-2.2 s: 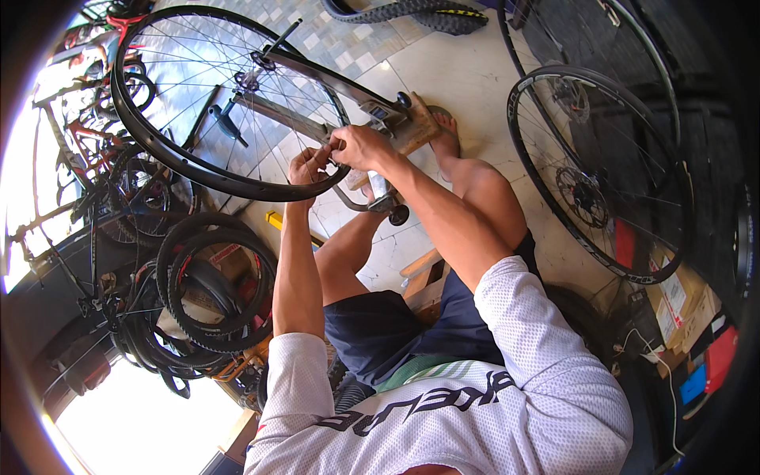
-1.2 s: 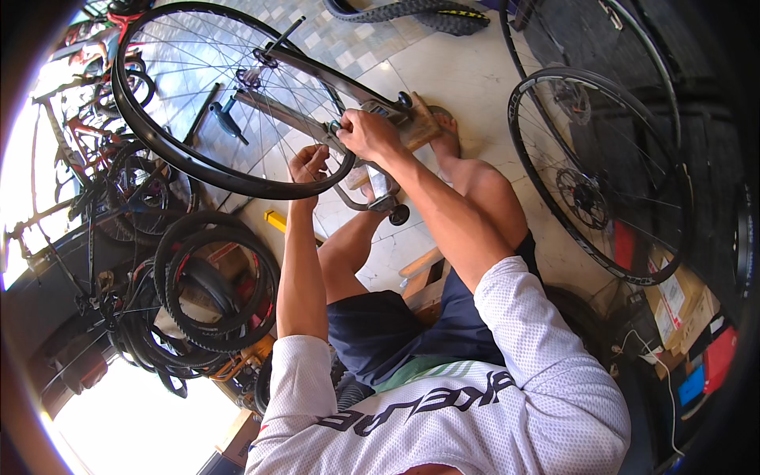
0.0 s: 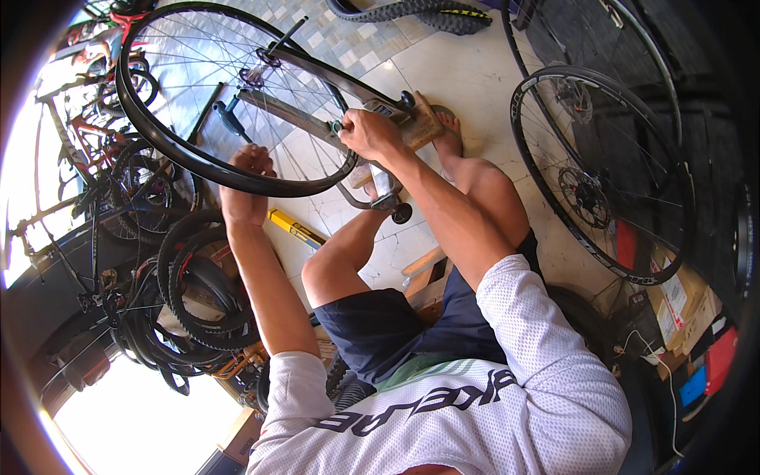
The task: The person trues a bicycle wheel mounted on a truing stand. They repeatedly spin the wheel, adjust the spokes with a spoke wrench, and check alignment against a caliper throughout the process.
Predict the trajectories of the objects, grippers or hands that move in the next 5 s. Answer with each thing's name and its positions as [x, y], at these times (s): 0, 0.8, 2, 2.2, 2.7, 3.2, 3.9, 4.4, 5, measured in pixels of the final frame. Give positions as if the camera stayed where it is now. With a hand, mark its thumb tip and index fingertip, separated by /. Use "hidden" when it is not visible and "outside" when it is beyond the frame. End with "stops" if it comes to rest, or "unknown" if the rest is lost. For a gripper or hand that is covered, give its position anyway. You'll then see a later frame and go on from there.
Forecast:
small ring-shaped spoke wrench: [337, 126] [339, 127] [333, 149] [337, 147] [346, 126] [343, 139] [340, 146] [331, 149] [334, 146]
left hand: [243, 151]/[253, 153] [301, 156]/[304, 164] [328, 146]/[335, 153] [330, 141]/[329, 155] [321, 136]/[322, 144] [305, 138]/[319, 142] [337, 137]/[329, 157] [328, 131]/[328, 153] [297, 152]/[306, 153]
right hand: [341, 133]/[347, 127] [343, 135]/[349, 129] [336, 156]/[340, 147] [338, 149]/[340, 142] [345, 133]/[350, 128] [341, 147]/[347, 142] [341, 148]/[343, 142] [329, 157]/[334, 124] [334, 147]/[336, 135]

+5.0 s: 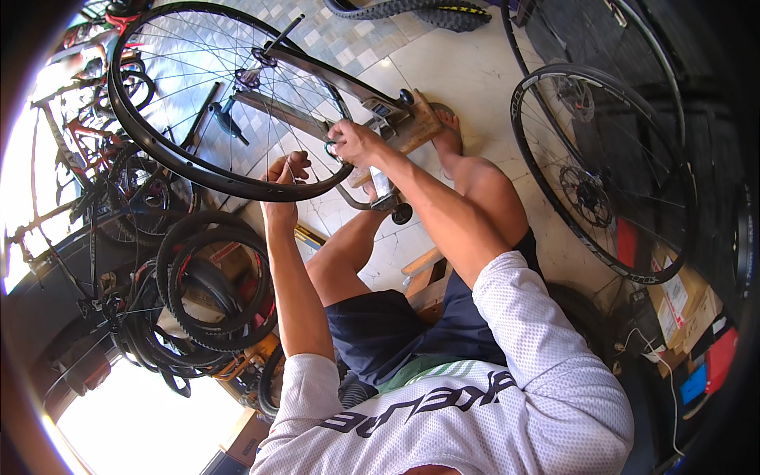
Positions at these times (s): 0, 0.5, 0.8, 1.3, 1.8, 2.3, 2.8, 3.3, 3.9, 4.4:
small ring-shaped spoke wrench: [331, 147] [336, 134] [339, 139] [335, 150] [333, 144] [334, 153] [330, 151] [332, 148] [333, 151] [332, 129]
left hand: [294, 154]/[303, 155] [320, 152]/[320, 153] [332, 144]/[331, 146] [327, 147]/[327, 148] [325, 146]/[331, 152] [329, 143]/[319, 160] [316, 148]/[318, 154] [321, 146]/[328, 155] [324, 144]/[319, 160] [315, 150]/[320, 158]

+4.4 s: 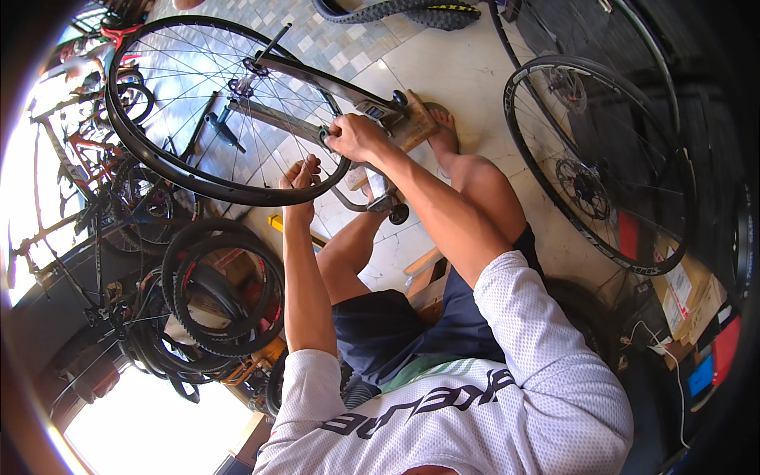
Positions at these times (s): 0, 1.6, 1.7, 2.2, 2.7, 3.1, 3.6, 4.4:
small ring-shaped spoke wrench: [325, 133] [328, 134] [326, 132] [330, 149] [327, 153] [327, 152] [336, 146] [329, 147]
left hand: [310, 155]/[315, 162] [300, 163]/[304, 173] [302, 162]/[305, 168] [284, 160]/[295, 165] [317, 152]/[315, 165] [316, 147]/[311, 164] [306, 147]/[307, 155] [321, 142]/[324, 157]
right hand: [328, 140]/[332, 136] [331, 138]/[335, 135] [331, 140]/[335, 137] [329, 157]/[332, 151] [328, 159]/[328, 153] [325, 156]/[325, 152] [335, 149]/[342, 145] [331, 155]/[337, 149]

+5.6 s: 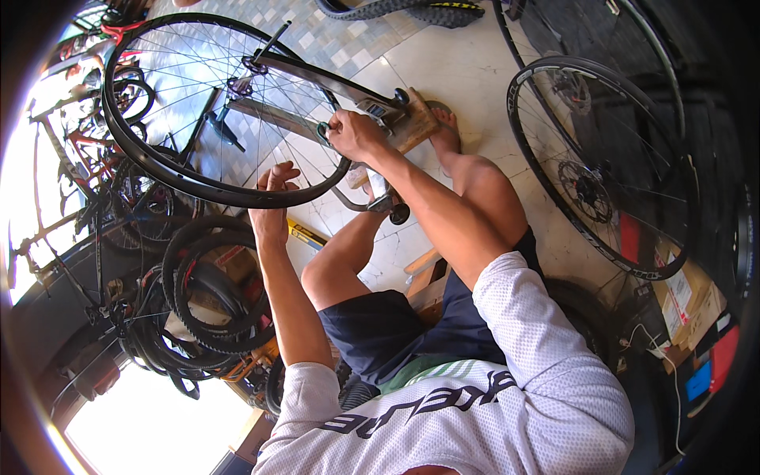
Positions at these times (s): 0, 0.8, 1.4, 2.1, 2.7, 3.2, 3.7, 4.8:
left hand: [274, 166]/[288, 166] [327, 144]/[331, 149] [299, 167]/[307, 169] [211, 158]/[228, 164] [307, 155]/[321, 157] [229, 179]/[244, 175] [189, 163]/[198, 145] [166, 171]/[183, 148]

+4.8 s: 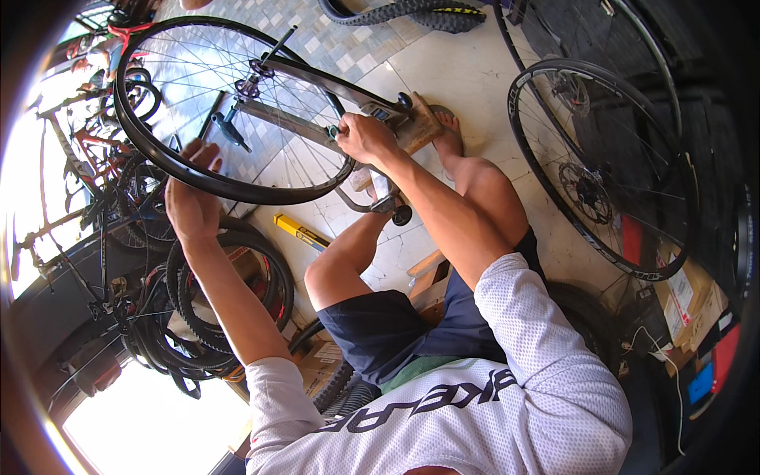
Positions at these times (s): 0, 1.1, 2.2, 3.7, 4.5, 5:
truing stand caliper arm with black knob: [380, 197] [380, 197] [380, 197] [382, 196] [382, 188] [349, 197]
left hand: [175, 165]/[192, 144] [306, 232]/[314, 226] [314, 236]/[321, 232] [422, 215]/[419, 213] [430, 212]/[417, 205] [394, 201]/[363, 194]
right hand: [339, 135]/[344, 130] [406, 143]/[411, 133] [387, 178]/[394, 160] [393, 180]/[402, 164] [398, 178]/[407, 160] [407, 163]/[418, 146]

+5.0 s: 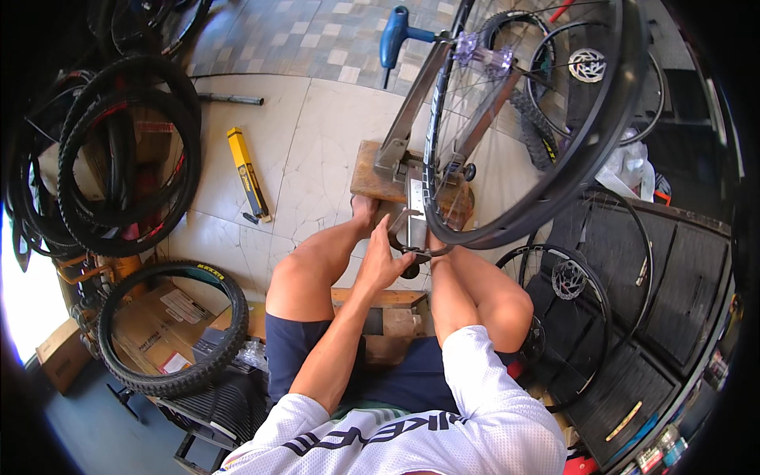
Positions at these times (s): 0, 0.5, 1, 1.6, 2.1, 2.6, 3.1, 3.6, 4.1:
truing stand caliper arm with black knob: [416, 235] [408, 237] [399, 270] [396, 251] stops
left hand: [412, 251]/[386, 218] [387, 226]/[386, 231] [382, 252]/[381, 250] [301, 272]/[298, 265] [307, 268]/[306, 270] stops
right hand: [420, 214]/[434, 206] [433, 224]/[447, 220] [458, 243]/[459, 241] [408, 222]/[396, 230] [399, 221]/[390, 224] [401, 221]/[395, 227] [462, 167]/[458, 187] [459, 178]/[458, 181] [461, 175]/[454, 179]

